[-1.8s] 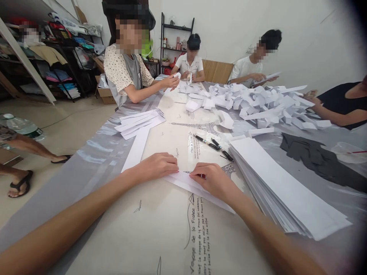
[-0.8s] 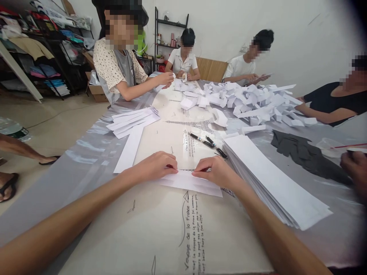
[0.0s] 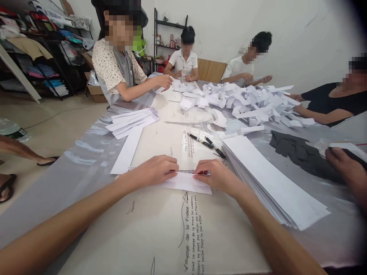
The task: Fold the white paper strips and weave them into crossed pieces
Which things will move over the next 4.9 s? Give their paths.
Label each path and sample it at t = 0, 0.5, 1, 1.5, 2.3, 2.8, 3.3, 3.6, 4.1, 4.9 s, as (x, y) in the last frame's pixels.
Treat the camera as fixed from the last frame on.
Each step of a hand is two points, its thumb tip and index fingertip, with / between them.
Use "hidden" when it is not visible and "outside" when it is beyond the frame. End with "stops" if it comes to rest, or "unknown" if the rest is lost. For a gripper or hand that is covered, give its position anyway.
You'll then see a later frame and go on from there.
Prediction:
long creased white paper strip: (172, 182) (173, 183) (171, 184) (165, 182) (164, 177) (162, 183) (162, 195) (166, 190) (168, 188) (177, 170)
left hand: (175, 171)/(168, 178) (178, 172)/(171, 180) (175, 172)/(168, 180) (173, 174)/(168, 178) (171, 171)/(164, 175) (180, 168)/(159, 171) (183, 180)/(162, 176) (182, 179)/(165, 173) (171, 177)/(156, 175) (174, 163)/(176, 155)
right hand: (197, 176)/(196, 181) (200, 174)/(201, 181) (193, 176)/(190, 178) (202, 172)/(200, 176) (203, 162)/(198, 164) (205, 164)/(199, 155) (195, 173)/(191, 171) (189, 177)/(189, 182) (189, 177)/(191, 183) (192, 171)/(193, 183)

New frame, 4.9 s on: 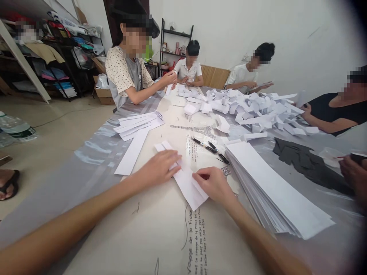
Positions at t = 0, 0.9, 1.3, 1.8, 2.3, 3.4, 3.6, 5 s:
long creased white paper strip: (181, 173) (180, 174) (179, 170) (176, 175) (188, 183) (181, 199) (181, 199) (179, 185)
left hand: (178, 166)/(180, 158) (175, 166)/(175, 150) (182, 183)/(175, 160) (163, 168)/(164, 167) (166, 178)/(172, 173) (169, 180)/(170, 164) (168, 180)/(170, 164) (183, 229)/(179, 202)
right hand: (196, 175)/(197, 187) (201, 185)/(204, 195) (187, 186)/(189, 181) (192, 179)/(194, 187) (189, 182)/(185, 178) (171, 187)/(166, 171) (174, 178)/(165, 169) (182, 168)/(176, 159)

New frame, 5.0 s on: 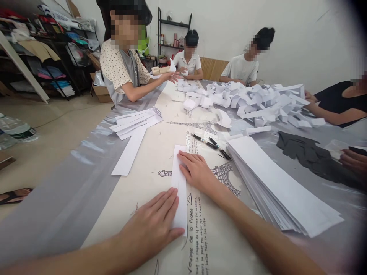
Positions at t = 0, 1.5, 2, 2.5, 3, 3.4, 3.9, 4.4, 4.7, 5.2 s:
long creased white paper strip: (179, 183) (179, 185) (178, 185) (177, 185) (176, 187) (177, 188) (178, 181) (168, 185) (160, 191) (186, 144)
flat white paper strip: (130, 151) (130, 151) (130, 151) (130, 151) (130, 151) (130, 151) (130, 151) (137, 148) (151, 163) (169, 160)
left hand: (184, 228)/(179, 201) (187, 189)/(181, 176) (186, 176)/(179, 161) (186, 177)/(181, 154) (185, 178)/(181, 154) (185, 179)/(181, 155) (187, 215)/(188, 200) (139, 150)/(138, 154) (157, 153)/(158, 144) (156, 142)/(155, 136)
right hand: (182, 165)/(176, 156) (183, 164)/(177, 156) (186, 161)/(179, 152) (186, 161)/(180, 150) (186, 156)/(180, 152) (184, 155)/(178, 149) (181, 152)/(178, 152) (183, 155)/(179, 147) (187, 161)/(187, 157) (223, 137)/(222, 138)

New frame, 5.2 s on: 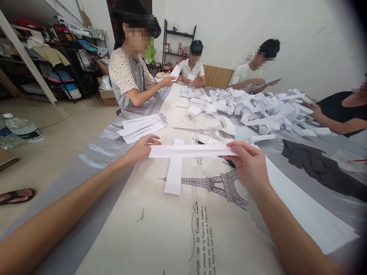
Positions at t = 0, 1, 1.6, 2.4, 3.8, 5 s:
long creased white paper strip: (192, 150) (189, 172) (182, 180) (180, 180) (181, 175) (181, 170)
flat white paper strip: (175, 166) (179, 172) (174, 175) hidden hidden hidden
left hand: (163, 147)/(161, 142) (173, 194)/(178, 177) (172, 193)/(180, 175) (172, 193)/(179, 174) (175, 204)/(178, 203) (169, 203)/(172, 205)
right hand: (231, 145)/(229, 146) (186, 177)/(182, 162) (181, 166)/(176, 158) (179, 161)/(176, 150) (182, 165)/(176, 162) (183, 203)/(177, 205)

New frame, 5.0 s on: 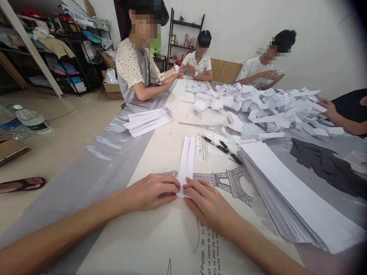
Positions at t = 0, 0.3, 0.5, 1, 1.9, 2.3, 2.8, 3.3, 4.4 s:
left hand: (176, 196)/(178, 198) (177, 192)/(174, 199) (176, 192)/(173, 198) (178, 191)/(175, 195) (186, 216)/(187, 201) (186, 216)/(187, 203) (185, 217)/(190, 204) (182, 217)/(188, 203) (172, 193)/(174, 197)
right hand: (189, 196)/(183, 198) (190, 195)/(185, 198) (191, 195)/(195, 204) (190, 193)/(196, 203) (190, 192)/(195, 197) (193, 193)/(196, 197) (192, 192)/(197, 197) (196, 192)/(189, 193) (197, 204)/(180, 197)

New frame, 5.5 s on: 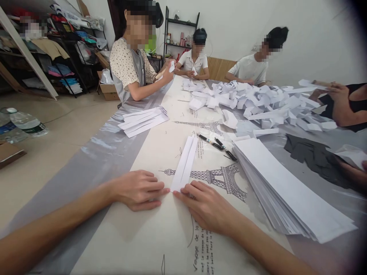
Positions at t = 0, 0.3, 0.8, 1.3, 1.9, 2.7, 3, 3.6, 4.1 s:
long creased white paper strip: (184, 163) (184, 164) (184, 163) (182, 163) (183, 163) (180, 167) (181, 168) (178, 169) (185, 175)
left hand: (160, 202)/(170, 194) (167, 182)/(164, 187) (168, 186)/(166, 191) (167, 187)/(164, 193) (166, 185)/(167, 187) (187, 150)/(194, 148) (185, 145)/(186, 145) (182, 141)/(179, 143) (166, 170)/(185, 162)
right hand: (190, 201)/(175, 194) (190, 200)/(177, 196) (184, 194)/(175, 193) (183, 194)/(176, 195) (188, 195)/(176, 195) (187, 201)/(184, 207) (186, 203)/(186, 209) (186, 200)/(180, 192) (202, 198)/(201, 197)

